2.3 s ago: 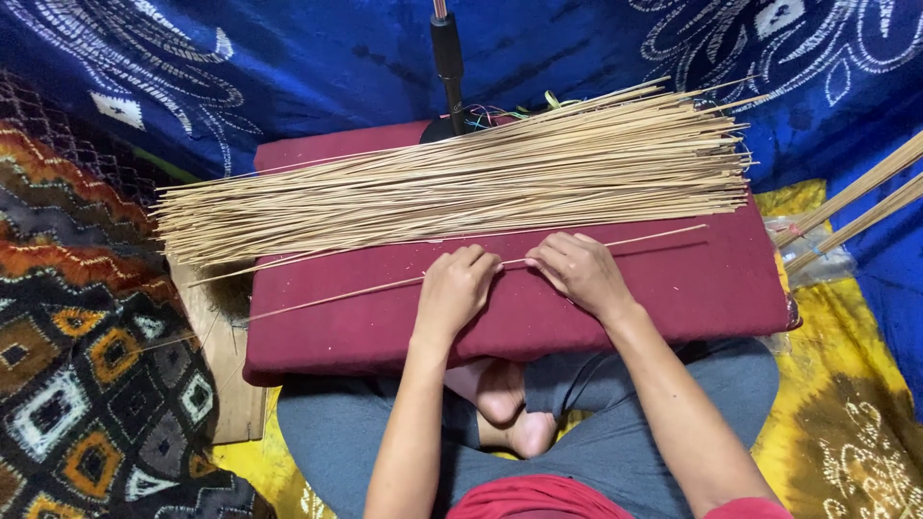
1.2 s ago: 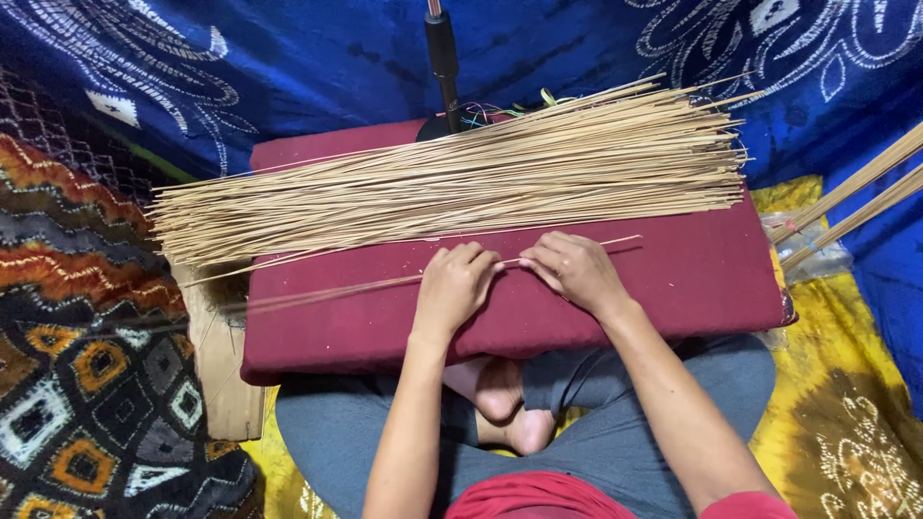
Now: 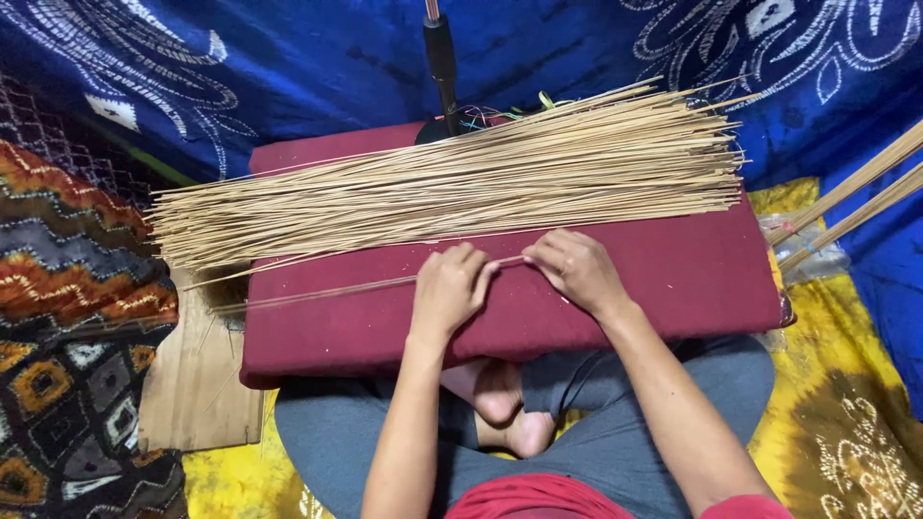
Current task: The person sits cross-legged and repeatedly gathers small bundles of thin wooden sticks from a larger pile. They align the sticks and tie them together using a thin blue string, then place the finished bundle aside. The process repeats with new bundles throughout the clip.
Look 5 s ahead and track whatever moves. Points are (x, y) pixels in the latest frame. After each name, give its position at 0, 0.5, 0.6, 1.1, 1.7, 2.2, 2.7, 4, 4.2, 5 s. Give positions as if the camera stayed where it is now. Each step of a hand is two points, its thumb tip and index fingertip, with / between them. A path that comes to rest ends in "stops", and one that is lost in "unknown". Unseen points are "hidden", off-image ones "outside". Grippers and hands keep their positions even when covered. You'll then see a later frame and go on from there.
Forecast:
thin wooden stick: (310, 296) (290, 306) (289, 316) (278, 320) (296, 284) (392, 289) (486, 325) (483, 317) stops
thin wooden stick: (456, 238) (456, 238) (456, 238) (456, 238) (456, 238) (456, 238) (456, 238) (468, 240) (526, 234) (285, 290)
left hand: (495, 266)/(490, 265) (485, 261)/(479, 265) (500, 268)/(492, 263) (487, 264)/(482, 269) (480, 258)/(478, 250) (450, 281)/(452, 276) (417, 338)/(422, 330) (434, 234)/(448, 224) (401, 239)/(397, 240) (483, 261)/(487, 260)
right hand: (529, 259)/(528, 258) (532, 250)/(532, 250) (528, 254)/(527, 254) (525, 258)/(529, 255) (550, 241)/(548, 240) (610, 255)/(599, 254) (711, 314)/(687, 302) (581, 214)/(580, 208) (657, 199)/(658, 200) (527, 251)/(522, 245)

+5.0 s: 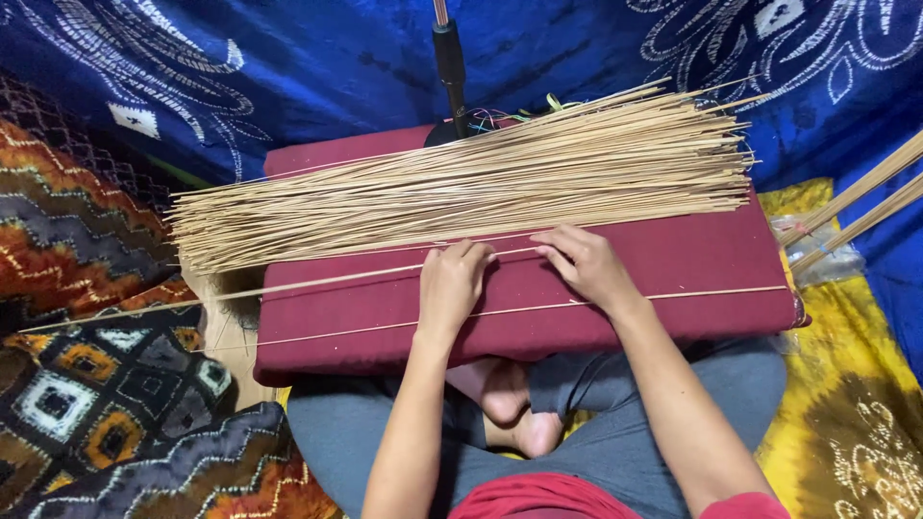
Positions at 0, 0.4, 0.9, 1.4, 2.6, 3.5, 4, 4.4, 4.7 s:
thin wooden stick: (300, 284) (299, 287) (303, 294) (329, 265) (357, 267) (390, 264) (401, 260) (416, 263) (427, 259)
left hand: (492, 257)/(496, 256) (501, 258)/(503, 257) (492, 258)/(494, 259) (525, 248)/(533, 243) (506, 248)/(504, 248) (495, 251)/(498, 251) (500, 249)/(501, 250) (488, 252)/(491, 253) (472, 258)/(479, 253)
right hand: (536, 247)/(531, 241) (534, 250)/(531, 248) (540, 256)/(539, 254) (571, 242)/(564, 236) (543, 247)/(545, 246) (528, 249)/(526, 245) (537, 245)/(540, 243) (545, 252)/(546, 251) (556, 243)/(556, 238)

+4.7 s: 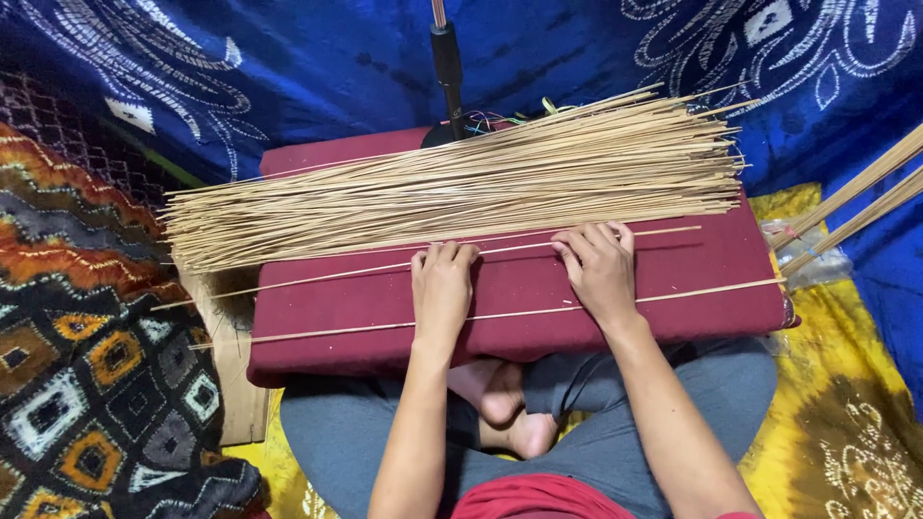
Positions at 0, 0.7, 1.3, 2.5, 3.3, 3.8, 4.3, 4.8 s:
thin wooden stick: (425, 261) (457, 261) (495, 255) (540, 252) (585, 266) (603, 274) (628, 254) (645, 256)
right hand: (554, 246)/(554, 241) (546, 252)/(547, 246) (542, 254)/(540, 249) (536, 259)/(536, 255) (535, 265)/(535, 265) (530, 272)/(526, 269) (535, 265)/(528, 262) (532, 263)/(529, 258)

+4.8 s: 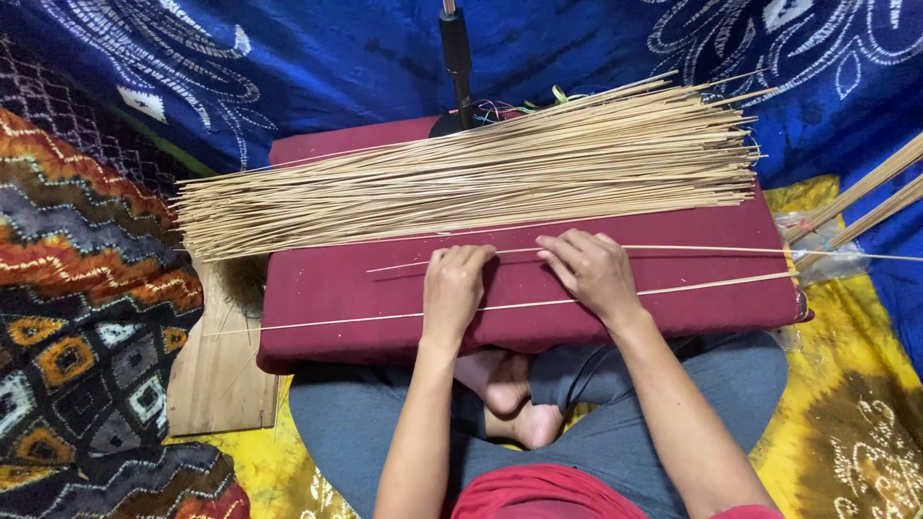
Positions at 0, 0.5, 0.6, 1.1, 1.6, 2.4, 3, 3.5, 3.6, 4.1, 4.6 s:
thin wooden stick: (659, 247) (674, 256) (681, 251) (696, 267) (709, 268) (728, 266) (711, 270) (681, 252) (680, 254) (652, 249) (618, 251)
left hand: (479, 258)/(496, 254) (484, 256)/(490, 250) (490, 260)/(497, 259) (480, 255)/(489, 247) (466, 257)/(481, 241) (475, 260)/(482, 252) (420, 262)/(427, 254) (463, 265)/(470, 266) (471, 262)/(483, 259) (488, 264)/(494, 261) (472, 259)/(473, 255)
right hand: (543, 253)/(540, 248) (548, 252)/(546, 250) (538, 259)/(536, 254) (550, 251)/(548, 248) (556, 246)/(551, 243) (546, 252)/(546, 252) (530, 258)/(527, 256) (512, 262)/(509, 264) (512, 258)/(509, 257) (505, 265)/(503, 258) (530, 255)/(530, 255)

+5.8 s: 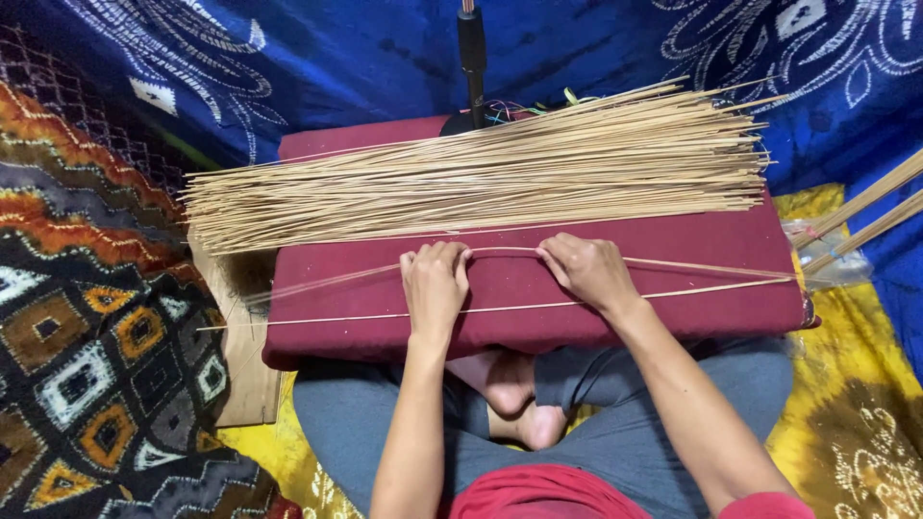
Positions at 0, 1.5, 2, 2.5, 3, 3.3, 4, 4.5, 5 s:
thin wooden stick: (519, 249) (495, 252) (472, 256) (445, 265) (430, 269) (417, 269) (386, 276) (372, 277) (368, 285)
left hand: (467, 253)/(467, 254) (495, 257)/(494, 255) (479, 256)/(481, 257) (482, 258)/(485, 260) (483, 258)/(487, 256) (503, 265)/(505, 262) (502, 266)/(503, 268) (510, 268)/(511, 263) (499, 261)/(498, 261)
right hand: (543, 254)/(544, 254) (565, 252)/(569, 253) (570, 250)/(575, 253) (591, 250)/(590, 245) (588, 247)/(591, 250) (577, 256)/(582, 257) (574, 261)/(573, 259) (572, 258)/(573, 259) (582, 247)/(584, 245)

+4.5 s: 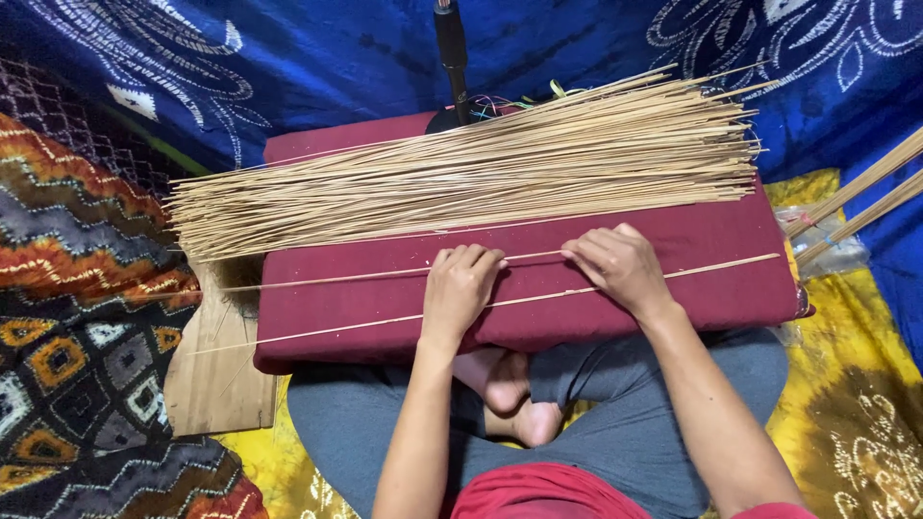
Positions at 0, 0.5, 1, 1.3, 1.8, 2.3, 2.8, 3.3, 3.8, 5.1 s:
thin wooden stick: (490, 304) (490, 304) (490, 304) (490, 304) (490, 304) (490, 304) (499, 306) (512, 302) stops
thin wooden stick: (365, 275) (361, 284) (359, 292) (348, 279) (361, 280) (484, 279) (505, 305) (518, 300) (514, 302) (525, 300)
left hand: (504, 263)/(504, 258) (492, 257)/(492, 256) (498, 262)/(501, 266) (501, 260)/(502, 259) (508, 262)/(512, 258) (493, 298)/(484, 274) (468, 316)/(469, 302) (452, 311)/(455, 308) (435, 316)/(439, 310) (509, 247)/(507, 241)
right hand: (566, 251)/(568, 252) (576, 240)/(578, 238) (567, 253)/(564, 253) (568, 250)/(565, 248) (571, 257)/(565, 254) (709, 264)/(708, 244) (668, 294)/(666, 288) (709, 283)/(707, 280) (696, 285)/(695, 281) (574, 236)/(581, 231)

